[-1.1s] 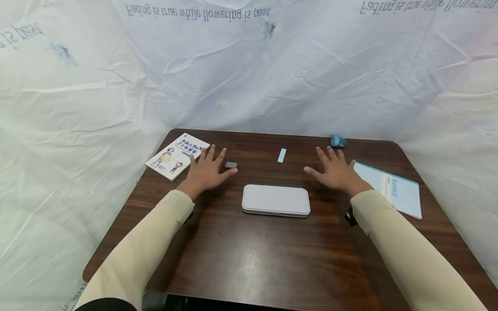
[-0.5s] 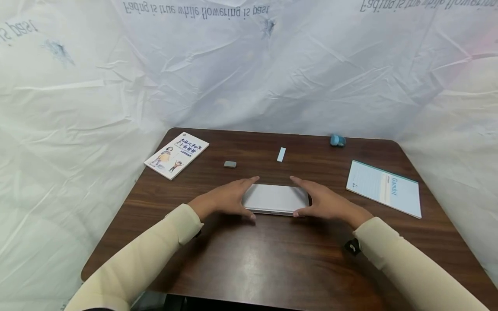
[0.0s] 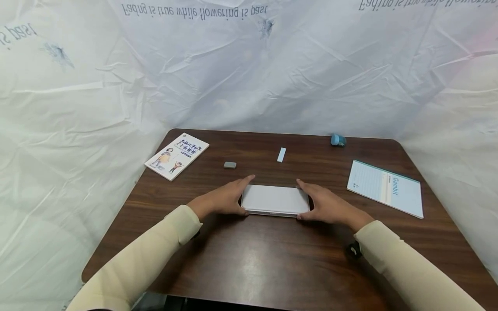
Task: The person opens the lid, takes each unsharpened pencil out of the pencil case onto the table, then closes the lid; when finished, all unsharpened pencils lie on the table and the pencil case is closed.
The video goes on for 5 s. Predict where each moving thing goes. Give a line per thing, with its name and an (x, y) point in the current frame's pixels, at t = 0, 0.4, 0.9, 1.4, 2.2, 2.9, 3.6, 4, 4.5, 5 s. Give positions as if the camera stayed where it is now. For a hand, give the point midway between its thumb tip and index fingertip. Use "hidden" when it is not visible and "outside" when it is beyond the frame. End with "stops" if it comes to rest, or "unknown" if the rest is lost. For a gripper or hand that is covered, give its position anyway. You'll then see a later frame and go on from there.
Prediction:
white pencil case: (275, 200) (276, 200) (277, 200) (277, 195) (279, 188) stops
yellow pencil: hidden hidden hidden (278, 195) (278, 195) (278, 195) (278, 195) (278, 195) (279, 195) (296, 189)
right hand: (298, 198) (299, 197) (307, 183) (310, 167) (307, 152) (308, 152) (304, 186) (300, 192) (299, 195) (320, 187)

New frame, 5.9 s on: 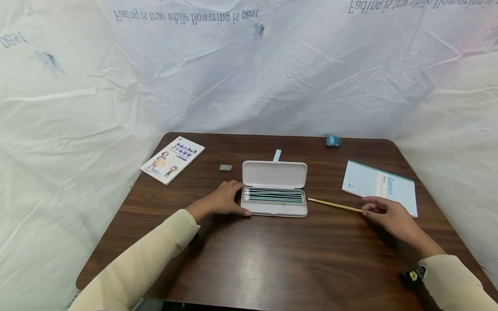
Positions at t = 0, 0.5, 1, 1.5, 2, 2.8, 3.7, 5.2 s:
green pencil: hidden hidden (274, 197) (273, 197) (278, 188) (342, 202) stops
right hand: (366, 208) (356, 204) (298, 187) (293, 193) (302, 187) (367, 206) (337, 192) (295, 188)

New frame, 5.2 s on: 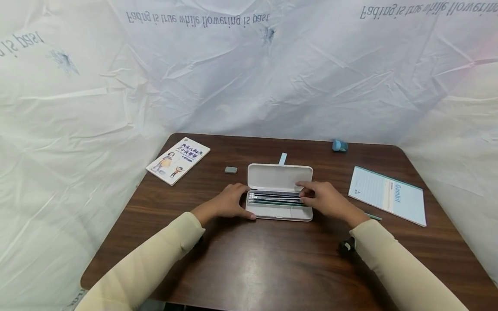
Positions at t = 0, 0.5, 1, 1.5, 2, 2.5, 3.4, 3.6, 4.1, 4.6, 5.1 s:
dark pencil: (279, 199) (330, 204) (347, 218) stops
black pencil: hidden hidden hidden hidden hidden (278, 200) (278, 200) (278, 199) (302, 195) (346, 220) (346, 224)
right hand: (301, 192) (355, 203) (374, 221) (372, 221) (336, 202) (303, 196) (300, 197) (299, 197) (328, 197) (376, 227) (375, 230)

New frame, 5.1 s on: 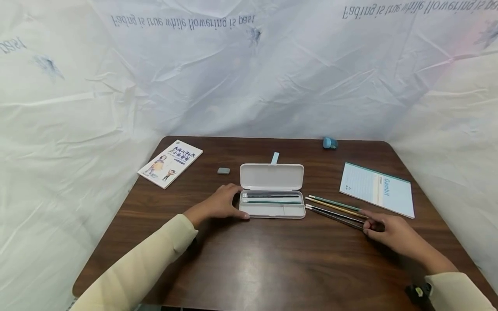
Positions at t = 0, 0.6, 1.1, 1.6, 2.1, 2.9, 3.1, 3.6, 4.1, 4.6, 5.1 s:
teal pencil: (273, 203) (273, 203) (273, 203) (272, 203) (272, 202) (328, 194) (335, 203) (337, 211) stops
right hand: (365, 223) (305, 196) (287, 193) (286, 195) (286, 194) (349, 196) (359, 206) (357, 214) (335, 201) (288, 193) (284, 196)

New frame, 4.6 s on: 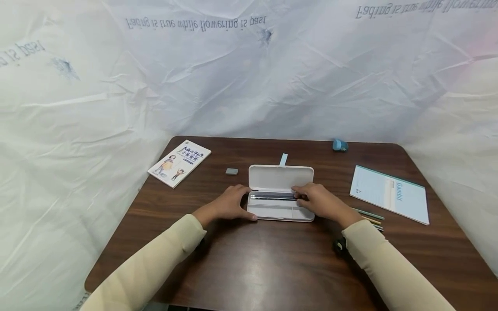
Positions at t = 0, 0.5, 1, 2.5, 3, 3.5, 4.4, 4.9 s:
dark pencil: (280, 199) (279, 202) (309, 191) hidden (348, 210) stops
dark pencil: (280, 196) (280, 196) (280, 196) (280, 196) (278, 204) (279, 202) (347, 220) (348, 222)
right hand: (297, 195) (293, 198) (330, 190) (305, 196) (293, 197) (292, 198) (364, 218) (354, 211)

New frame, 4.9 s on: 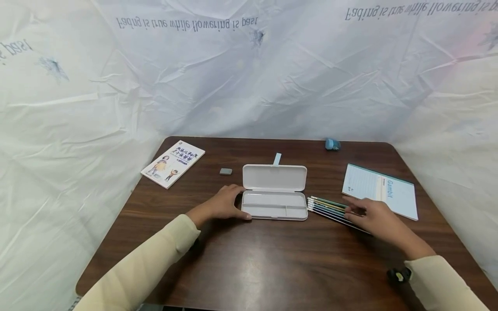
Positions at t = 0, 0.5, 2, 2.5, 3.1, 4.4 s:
green pencil: hidden hidden (317, 191) (344, 204) (342, 202) hidden
right hand: (346, 209) (291, 195) (338, 194) (368, 209) (363, 202) (290, 170)

